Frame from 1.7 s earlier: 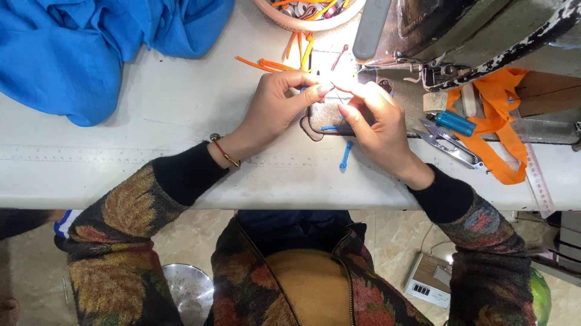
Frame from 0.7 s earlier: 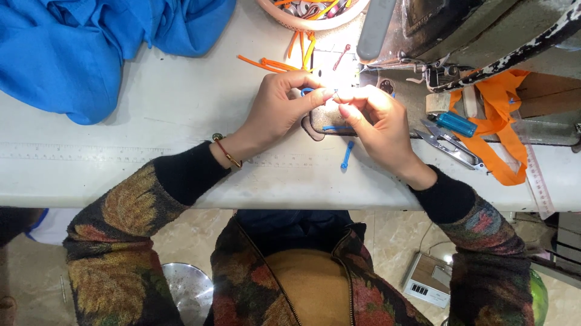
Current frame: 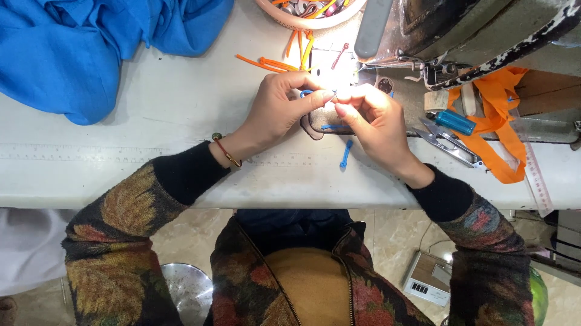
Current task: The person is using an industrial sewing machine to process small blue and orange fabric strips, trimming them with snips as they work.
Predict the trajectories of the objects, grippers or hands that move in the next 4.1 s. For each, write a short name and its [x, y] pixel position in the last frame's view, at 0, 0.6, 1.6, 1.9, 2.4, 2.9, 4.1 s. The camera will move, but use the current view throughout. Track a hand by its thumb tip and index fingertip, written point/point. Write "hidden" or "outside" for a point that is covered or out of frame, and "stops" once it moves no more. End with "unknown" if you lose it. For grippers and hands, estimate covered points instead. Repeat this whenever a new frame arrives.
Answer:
left hand: [332, 101]/[332, 106] [329, 92]/[330, 100] [336, 96]/[333, 104] [334, 95]/[334, 101] [328, 85]/[329, 91] [326, 86]/[329, 87] [329, 91]/[332, 95]
right hand: [335, 107]/[337, 102] [337, 104]/[340, 97] [336, 106]/[338, 99] [334, 106]/[337, 99] [333, 108]/[334, 101] [325, 104]/[325, 106] [324, 103]/[328, 104]

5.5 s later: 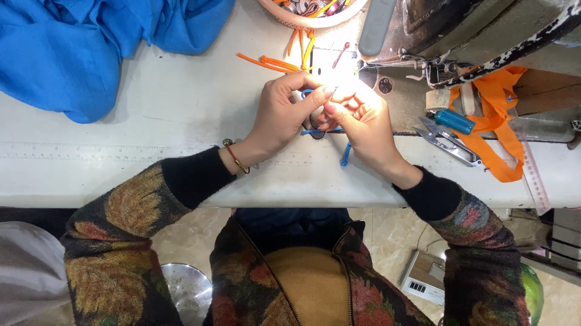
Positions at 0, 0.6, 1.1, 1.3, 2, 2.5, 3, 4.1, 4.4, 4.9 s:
small folded blue fabric strip: [320, 91] [321, 90] [320, 90] [320, 90] [322, 92] [317, 101] [321, 106] stops
hand sewing needle with blue thread: [331, 96] [331, 95] [330, 95] [330, 95] [336, 92] [339, 98] hidden [354, 114] [340, 107] [343, 97]
left hand: [328, 91]/[330, 100] [327, 90]/[329, 100] [325, 89]/[329, 98] [325, 89]/[328, 99] [330, 90]/[331, 102] [332, 105]/[332, 108] [332, 108]/[330, 110] [330, 105]/[327, 112] [331, 106]/[327, 113] [331, 108]/[330, 109]
right hand: [326, 102]/[328, 104] [325, 101]/[328, 101] [324, 102]/[325, 102] [326, 102]/[328, 101] [331, 97]/[339, 94] [333, 99]/[338, 96] [436, 95]/[434, 96] [355, 119]/[357, 113] [345, 109]/[344, 106] [356, 97]/[352, 89]

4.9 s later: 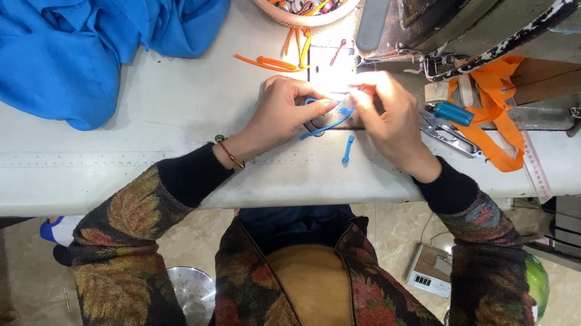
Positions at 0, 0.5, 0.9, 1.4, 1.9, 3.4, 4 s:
small folded blue fabric strip: [321, 101] [327, 103] [322, 101] [321, 95] [321, 93] [316, 87] [316, 88]
metal thread snips: [452, 138] [452, 138] [452, 138] [452, 138] [443, 123] [346, 89] [347, 89]
hand sewing needle with blue thread: [343, 92] [341, 101] [346, 93] [372, 93] hidden hidden hidden
left hand: [331, 104]/[330, 106] [334, 108]/[331, 103] [330, 105]/[332, 103] [329, 100]/[331, 99] [334, 94]/[328, 102] [322, 85]/[327, 94] [323, 86]/[329, 92]
right hand: [356, 92]/[351, 84] [344, 103]/[345, 97] [354, 96]/[356, 85] [380, 98]/[381, 94] [435, 118]/[449, 102] [341, 103]/[356, 95] [343, 99]/[354, 99]

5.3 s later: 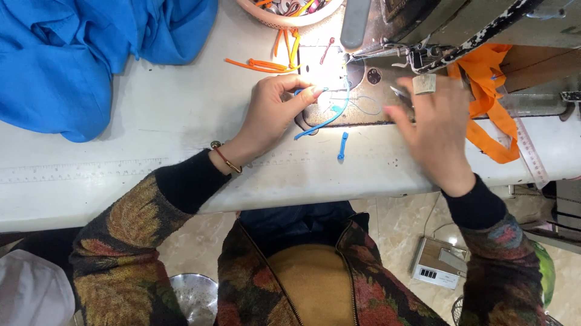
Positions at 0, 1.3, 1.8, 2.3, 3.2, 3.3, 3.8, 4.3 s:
metal thread snips: [405, 98] [433, 113] stops
right hand: [385, 107]/[403, 87] [480, 111]/[492, 125] [350, 98]/[345, 97] [347, 98]/[345, 94] stops

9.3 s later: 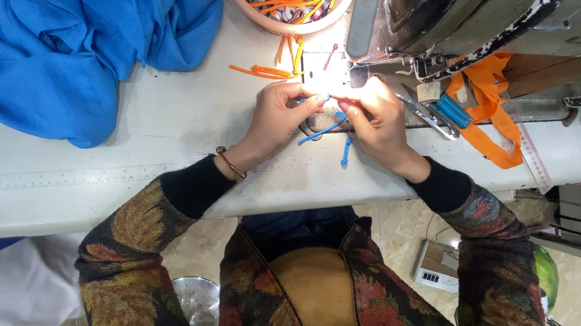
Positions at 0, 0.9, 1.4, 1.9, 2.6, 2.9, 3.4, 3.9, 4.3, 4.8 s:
hand sewing needle with blue thread: [336, 99] [335, 99] [334, 99] [341, 94] [324, 102] [322, 104] [314, 203] [297, 263] [319, 160] [337, 100]
left hand: [326, 101]/[328, 112] [326, 102]/[326, 111] [327, 104]/[329, 112] [325, 100]/[327, 105] [329, 108]/[324, 109] [322, 106]/[321, 106] [324, 101]/[324, 111] [317, 94]/[312, 105] [321, 97]/[323, 107] [326, 99]/[329, 101]
right hand: [344, 100]/[335, 94] [341, 96]/[344, 96] [337, 98]/[342, 99] [352, 89]/[356, 84] [327, 107]/[322, 100] [321, 111]/[319, 103] [301, 212]/[307, 211] [295, 296]/[289, 290] [326, 160]/[320, 156] [342, 98]/[342, 98]

